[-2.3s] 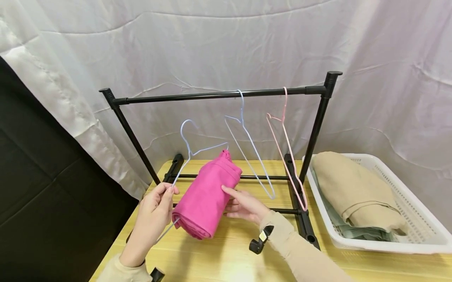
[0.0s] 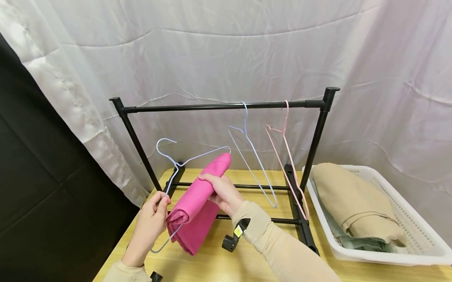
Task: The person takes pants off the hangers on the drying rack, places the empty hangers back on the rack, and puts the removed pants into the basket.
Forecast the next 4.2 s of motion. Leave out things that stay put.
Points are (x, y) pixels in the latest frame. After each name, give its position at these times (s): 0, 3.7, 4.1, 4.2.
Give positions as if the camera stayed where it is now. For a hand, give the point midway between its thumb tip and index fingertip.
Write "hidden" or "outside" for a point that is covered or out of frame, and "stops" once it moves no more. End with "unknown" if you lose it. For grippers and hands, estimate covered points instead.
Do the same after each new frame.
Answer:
folded pink pants: (197, 202) (187, 158) (207, 146) hidden
light blue wire hanger: (181, 179) (179, 229) (178, 222) hidden
left hand: (172, 201) (171, 216) (173, 212) unknown
right hand: (201, 175) (205, 118) (232, 103) unknown

